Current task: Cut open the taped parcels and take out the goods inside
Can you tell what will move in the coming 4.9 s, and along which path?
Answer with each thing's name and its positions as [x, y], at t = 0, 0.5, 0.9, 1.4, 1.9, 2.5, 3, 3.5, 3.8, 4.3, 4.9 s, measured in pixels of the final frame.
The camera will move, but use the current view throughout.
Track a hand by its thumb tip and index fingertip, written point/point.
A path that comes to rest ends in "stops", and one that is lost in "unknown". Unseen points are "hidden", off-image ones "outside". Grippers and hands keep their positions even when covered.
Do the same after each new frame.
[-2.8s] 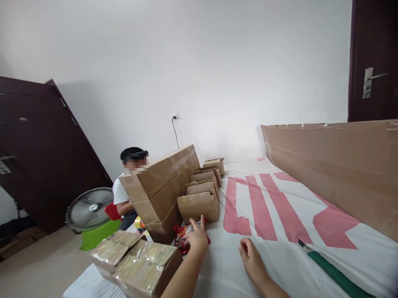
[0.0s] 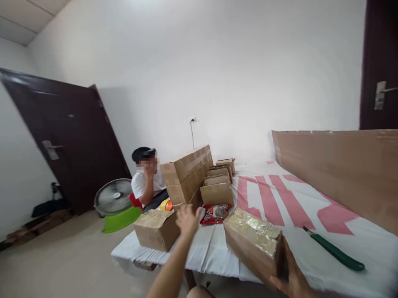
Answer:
small taped cardboard box: [253, 243] [249, 242] [249, 241] [272, 244] [275, 243] [275, 243] [274, 244] [276, 245] [276, 246] [280, 247] [279, 251]
long taped cardboard box: [157, 229] [169, 238] [190, 245] [182, 248] stops
green utility knife: [335, 250] [335, 250] [335, 250] [319, 243] [290, 208] [263, 221] [292, 217] [298, 236] [307, 209] [326, 258] [326, 258]
left hand: [190, 212]/[183, 209] [165, 245]/[168, 237] [178, 259]/[185, 242] [251, 246]/[247, 230] [252, 249]/[248, 235] [252, 247]/[247, 234] [250, 246]/[245, 231] [249, 250]/[245, 230] [249, 255]/[248, 238] [253, 262]/[251, 240] [261, 280]/[266, 262]
right hand: [271, 272]/[282, 240] [272, 274]/[283, 237] [278, 272]/[283, 232] [322, 257]/[310, 239] [299, 214]/[294, 207] [267, 223]/[260, 217] [296, 221]/[292, 221] [308, 237]/[297, 229] [318, 216]/[311, 210] [311, 229]/[309, 226] [280, 241]/[265, 220]

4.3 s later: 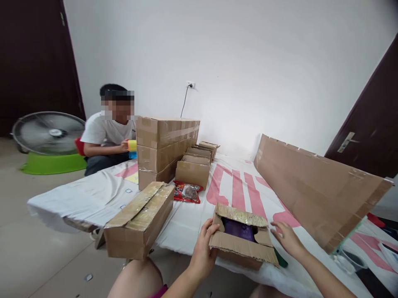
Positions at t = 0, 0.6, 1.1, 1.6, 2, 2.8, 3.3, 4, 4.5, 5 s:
small taped cardboard box: [241, 238] [243, 243] [257, 263] [260, 268] [255, 250] [233, 226] [242, 238] [244, 249] stops
purple tissue pack: [239, 230] [239, 230] [239, 230] [239, 230] [250, 247] [285, 203] [287, 234] [305, 236] stops
left hand: [214, 247]/[219, 227] [219, 265]/[232, 251] outside/[232, 235] outside/[228, 231] [239, 264]/[226, 217] [219, 231]/[207, 198] [222, 241]/[213, 203] [217, 232]/[219, 227] [216, 233]/[219, 227] [214, 235]/[219, 228]
right hand: [272, 229]/[269, 226] [245, 234]/[237, 212] [248, 232]/[245, 223] [255, 227]/[250, 218] [259, 249]/[256, 243] [294, 203]/[289, 204] [288, 228]/[286, 226] [256, 220]/[250, 218] [239, 234]/[235, 225] [235, 229]/[235, 231]

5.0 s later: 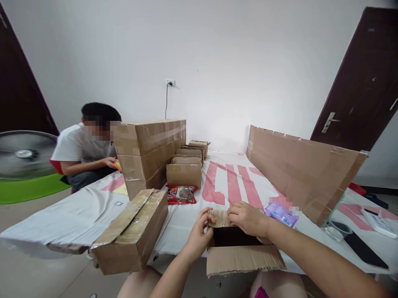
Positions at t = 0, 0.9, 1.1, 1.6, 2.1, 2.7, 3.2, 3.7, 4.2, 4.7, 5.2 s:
small taped cardboard box: [239, 242] [242, 251] [242, 251] [242, 241] [241, 236] [242, 236] [241, 238] [241, 238] [243, 236] [249, 239] [246, 228]
left hand: [210, 232]/[214, 224] [211, 239]/[215, 231] [212, 236]/[216, 229] [212, 229]/[216, 222] [212, 227]/[215, 220] [217, 224]/[217, 218] [216, 225]/[217, 219] [215, 226]/[216, 220] [219, 219]/[217, 207] [237, 257]/[238, 247] [231, 247]/[230, 223]
right hand: [230, 222]/[230, 224] [256, 191]/[253, 189] [264, 197]/[259, 194] [264, 202]/[260, 203] [274, 203]/[269, 204] [255, 219]/[253, 217] [242, 222]/[240, 222] [252, 214]/[247, 217] [251, 225]/[248, 218] [252, 225]/[248, 224] [255, 227]/[249, 210]

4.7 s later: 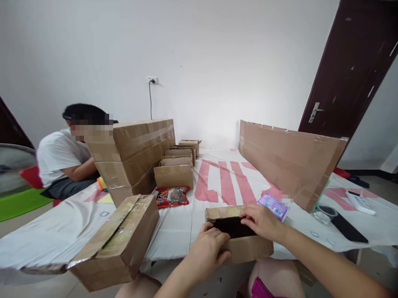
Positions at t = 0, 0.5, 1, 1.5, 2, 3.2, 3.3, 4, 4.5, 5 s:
small taped cardboard box: [239, 234] [237, 224] [240, 221] [241, 221] [240, 220] [239, 224] [240, 223] [239, 224] stops
left hand: [229, 254]/[229, 244] [223, 245]/[220, 221] [214, 236]/[216, 223] [223, 222]/[216, 203] [223, 224]/[212, 201] [222, 223]/[221, 210] [221, 217]/[220, 211] [224, 232]/[221, 206] [220, 206]/[222, 210] [219, 209]/[223, 212]
right hand: [243, 220]/[239, 220] [246, 222]/[240, 205] [259, 209]/[254, 212] [268, 214]/[259, 216] [261, 214]/[259, 198] [268, 205]/[258, 206] [274, 202]/[266, 202] [242, 206]/[237, 206] [226, 207]/[224, 207] [230, 211]/[225, 215]

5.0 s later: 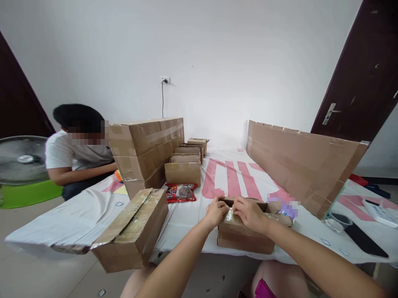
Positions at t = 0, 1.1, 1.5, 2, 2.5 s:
strip of clear tape: hidden [232, 222] [239, 222] [248, 226] [260, 236]
left hand: [227, 207]/[230, 211] [229, 210]/[232, 217] [230, 210]/[233, 220] [230, 211]/[233, 219] [224, 209]/[226, 216]
right hand: [238, 210]/[233, 214] [238, 218]/[232, 218] [247, 222]/[243, 229] [256, 232]/[251, 237] [280, 238]/[273, 242]

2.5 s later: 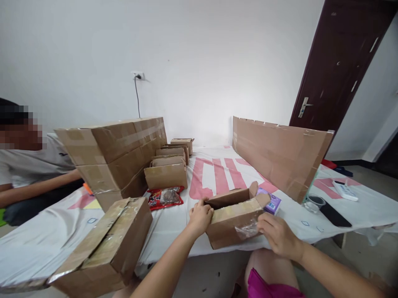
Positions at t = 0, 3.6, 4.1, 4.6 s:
small taped cardboard box: [234, 218] [184, 195] [175, 201] [175, 201]
purple tissue pack: [270, 201] [270, 201] [270, 201] [266, 191]
left hand: [211, 209]/[214, 215] [205, 211]/[201, 209] [253, 214]/[256, 211] [267, 191]/[262, 187]

